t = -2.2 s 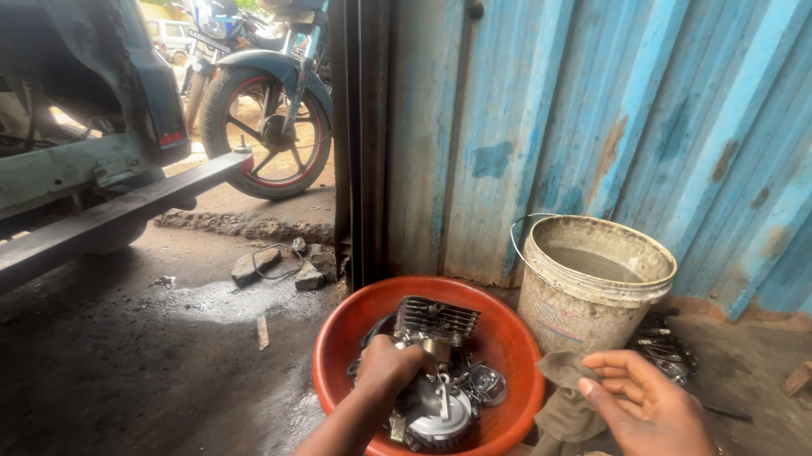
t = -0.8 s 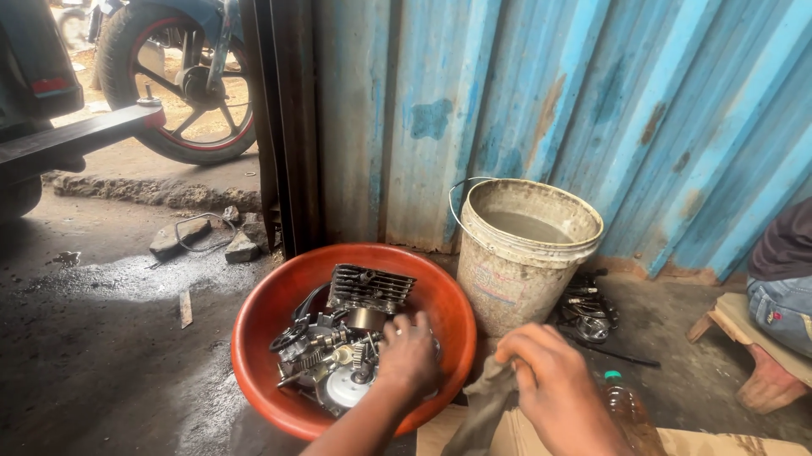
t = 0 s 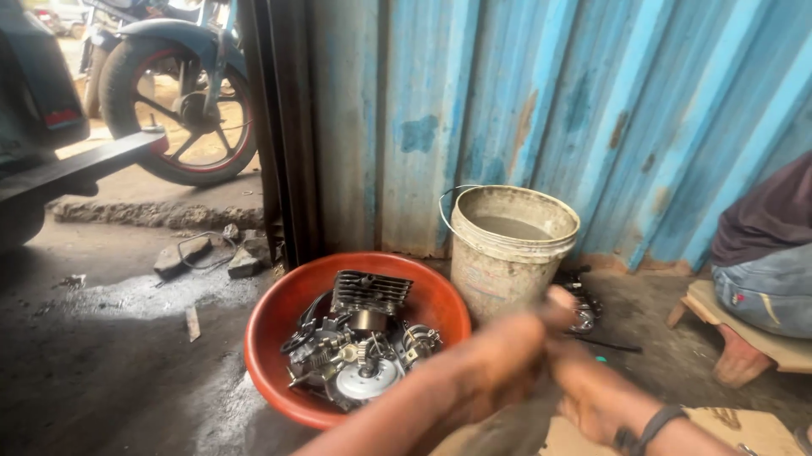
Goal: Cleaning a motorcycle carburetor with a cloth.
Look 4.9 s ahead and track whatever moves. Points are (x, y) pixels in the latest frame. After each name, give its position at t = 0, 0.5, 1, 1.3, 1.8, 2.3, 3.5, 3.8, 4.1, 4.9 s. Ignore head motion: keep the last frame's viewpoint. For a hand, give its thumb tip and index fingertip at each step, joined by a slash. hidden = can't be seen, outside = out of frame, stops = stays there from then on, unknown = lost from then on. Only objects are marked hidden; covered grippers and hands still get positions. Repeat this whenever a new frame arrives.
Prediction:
grey-brown cloth: (548, 332) outside outside outside (484, 291) (442, 355) (506, 278) (482, 340) (464, 276) (436, 352)
dark metal shaft with gear: hidden hidden outside outside (477, 332) hidden hidden hidden hidden (417, 360)
left hand: (570, 307)/(589, 344) outside outside outside (463, 261)/(489, 276) (440, 282)/(438, 288) (492, 250)/(517, 285) (534, 300)/(505, 305) (493, 275)/(478, 329) (464, 329)/(439, 365)
right hand: (532, 341)/(530, 315) (646, 414)/(648, 412) (575, 432)/(579, 417) (571, 385)/(565, 379) (500, 287)/(468, 300) (452, 355)/(436, 342) (482, 285)/(467, 299) (496, 294)/(481, 297) (468, 296)/(472, 281) (459, 339)/(459, 325)

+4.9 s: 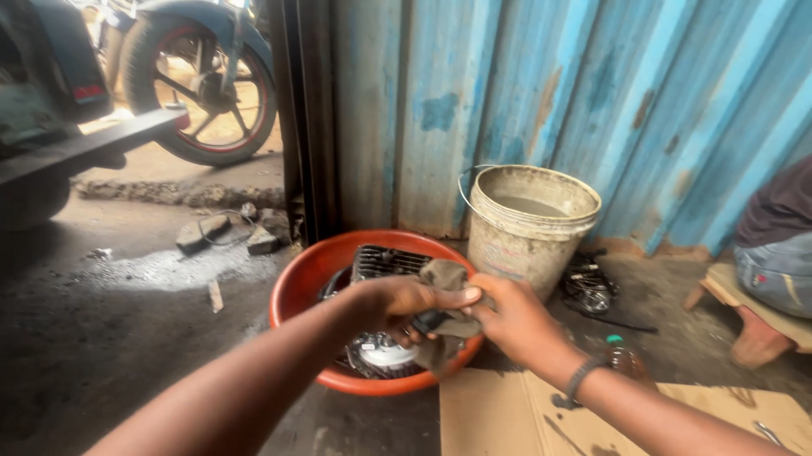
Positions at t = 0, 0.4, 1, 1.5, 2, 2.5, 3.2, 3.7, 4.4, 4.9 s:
grey-brown cloth: (447, 317) (387, 341) (404, 311) (491, 278) (500, 257) (491, 268) (498, 303) (468, 287) (485, 317) (503, 311)
dark metal shaft with gear: (429, 324) hidden hidden hidden (486, 270) (453, 263) (476, 276) (435, 262) (460, 264) (424, 262)
left hand: (474, 294)/(449, 330) (378, 331)/(392, 326) (411, 298)/(400, 306) (510, 330)/(486, 258) (492, 307)/(484, 251) (449, 276)/(456, 247) (485, 283)/(474, 257) (432, 236)/(445, 248) (468, 260)/(471, 255) (423, 282)/(430, 241)
right hand: (469, 305)/(468, 292) (512, 403)/(490, 354) (522, 406)/(519, 355) (497, 273)/(469, 304) (500, 268)/(483, 268) (500, 240)/(484, 247) (489, 249)/(487, 253) (477, 277)/(481, 250) (483, 274)/(481, 265) (510, 268)/(506, 271)

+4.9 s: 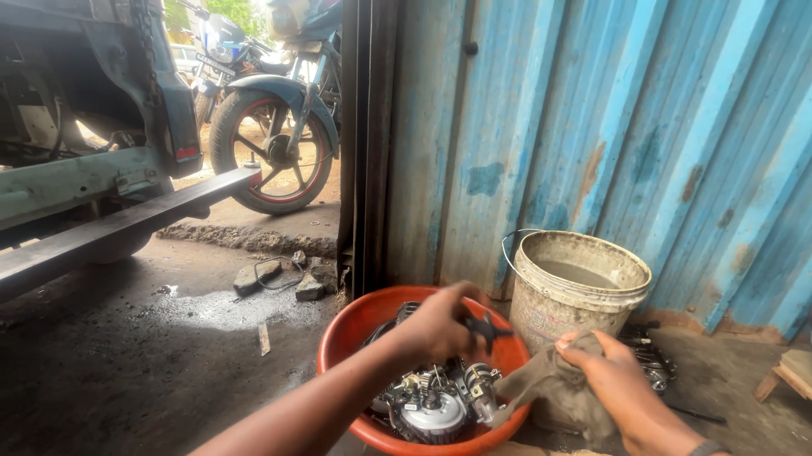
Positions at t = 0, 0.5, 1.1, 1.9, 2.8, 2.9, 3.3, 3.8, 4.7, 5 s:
grey-brown cloth: (558, 386) (562, 381) (548, 372) (541, 369) (584, 354) (617, 366) (524, 394) (563, 401) (527, 374) (522, 364)
dark metal shaft with gear: (482, 331) (540, 324) (519, 311) (494, 315) (498, 336) (494, 346) (505, 344) (501, 362) (499, 319) (498, 306)
left hand: (482, 351)/(488, 309) (554, 344)/(543, 327) (533, 322)/(513, 307) (501, 332)/(499, 308) (492, 357)/(503, 332) (486, 357)/(499, 321) (506, 353)/(505, 334) (504, 376)/(498, 346) (499, 364)/(494, 340) (514, 310)/(511, 313)
right hand: (566, 342)/(561, 344) (557, 309)/(541, 313) (532, 306)/(521, 306) (555, 312)/(542, 330) (599, 309)/(595, 303) (625, 325)/(620, 310) (524, 360)/(522, 344) (565, 345)/(568, 351) (508, 328)/(508, 321) (539, 309)/(524, 303)

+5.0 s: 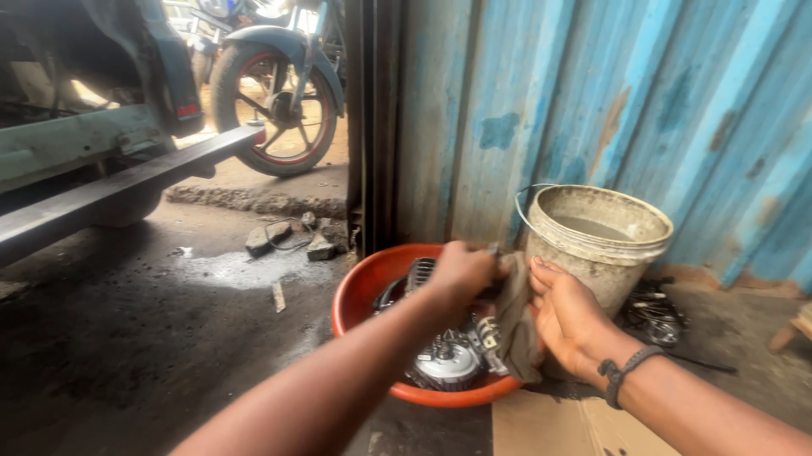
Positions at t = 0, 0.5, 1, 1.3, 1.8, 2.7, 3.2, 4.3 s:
grey-brown cloth: (515, 317) (498, 362) (508, 332) (507, 340) (571, 319) (522, 350) (519, 344) (490, 333)
dark metal shaft with gear: (491, 260) (490, 264) (490, 267) (482, 286) hidden hidden hidden hidden
small silver carburetor part: hidden hidden hidden hidden hidden hidden (491, 308) (491, 271)
left hand: (507, 262)/(505, 266) (523, 262)/(527, 259) (512, 272)/(484, 273) (503, 297)/(479, 297) (421, 373)/(435, 372) (425, 359)/(432, 359) (491, 320)/(495, 323) (498, 275)/(494, 283)
right hand: (533, 261)/(518, 256) (508, 274)/(491, 279) (507, 273)/(495, 282) (524, 310)/(508, 296) (593, 269)/(599, 270) (556, 300)/(532, 304) (523, 319)/(526, 298) (512, 270)/(502, 262)

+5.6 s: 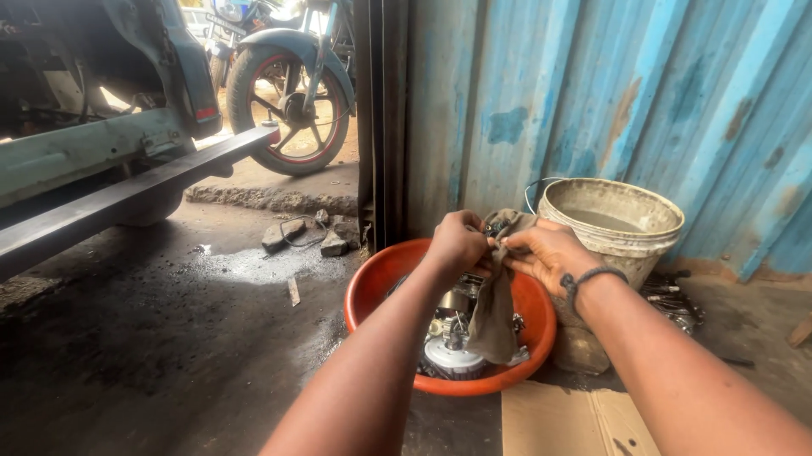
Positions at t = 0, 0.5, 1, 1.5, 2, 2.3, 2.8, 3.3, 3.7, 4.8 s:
grey-brown cloth: (495, 298) (467, 315) (469, 302) (486, 304) (507, 303) (489, 306) (500, 297) (443, 242) (481, 242) (484, 320)
small silver carburetor part: (492, 236) (464, 250) (461, 259) (473, 262) (462, 270) (452, 258) (433, 238) (414, 216) (414, 186) (460, 250)
left hand: (493, 236)/(487, 233) (466, 262)/(458, 258) (446, 262)/(456, 258) (465, 267)/(468, 256) (461, 273)/(460, 265) (474, 265)/(475, 265) (477, 255)/(469, 261) (399, 223)/(405, 207) (400, 205)/(404, 195) (472, 237)/(454, 265)
right hand: (509, 238)/(507, 225) (489, 256)/(484, 246) (494, 259)/(485, 253) (489, 265)/(489, 247) (531, 229)/(524, 236) (480, 248)/(464, 247) (477, 238)/(473, 232) (530, 208)/(513, 209) (510, 193)/(492, 191) (483, 237)/(473, 242)

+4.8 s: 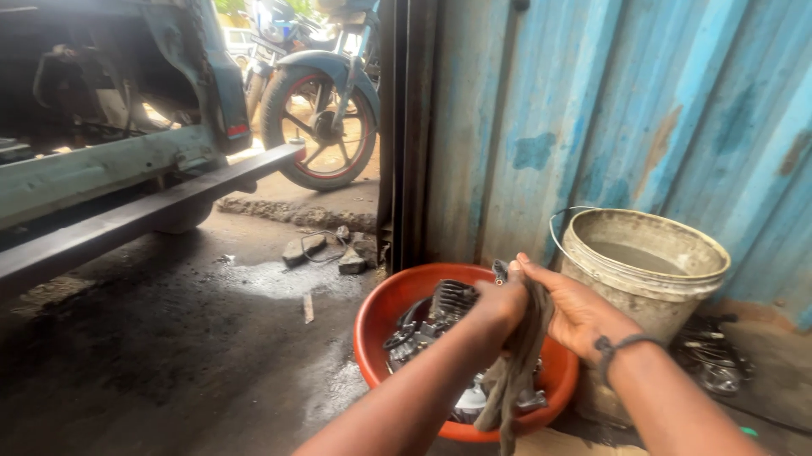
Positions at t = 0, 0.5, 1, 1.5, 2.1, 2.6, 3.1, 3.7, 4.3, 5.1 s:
grey-brown cloth: (523, 348) (520, 356) (520, 388) (567, 320) (526, 361) (498, 374) (540, 391) (505, 384) (599, 341) (679, 356)
small silver carburetor part: (500, 271) (508, 290) (518, 310) (516, 295) (514, 277) (526, 268) (489, 306) (448, 348) hidden hidden
left hand: (514, 259)/(492, 286) (505, 251)/(516, 282) (494, 282)/(513, 309) (470, 279)/(495, 308) (537, 271)/(550, 282) (537, 271)/(502, 259) (504, 285)/(518, 307) (449, 325)/(450, 338) (470, 374)/(467, 364) (566, 395)/(548, 374)
right hand: (527, 260)/(516, 264) (510, 300)/(504, 276) (502, 352)/(483, 343) (611, 260)/(593, 247) (530, 284)/(529, 279) (526, 296)/(513, 293) (515, 329)/(513, 345) (517, 314)/(512, 343) (627, 296)/(615, 296) (703, 289)/(662, 297)

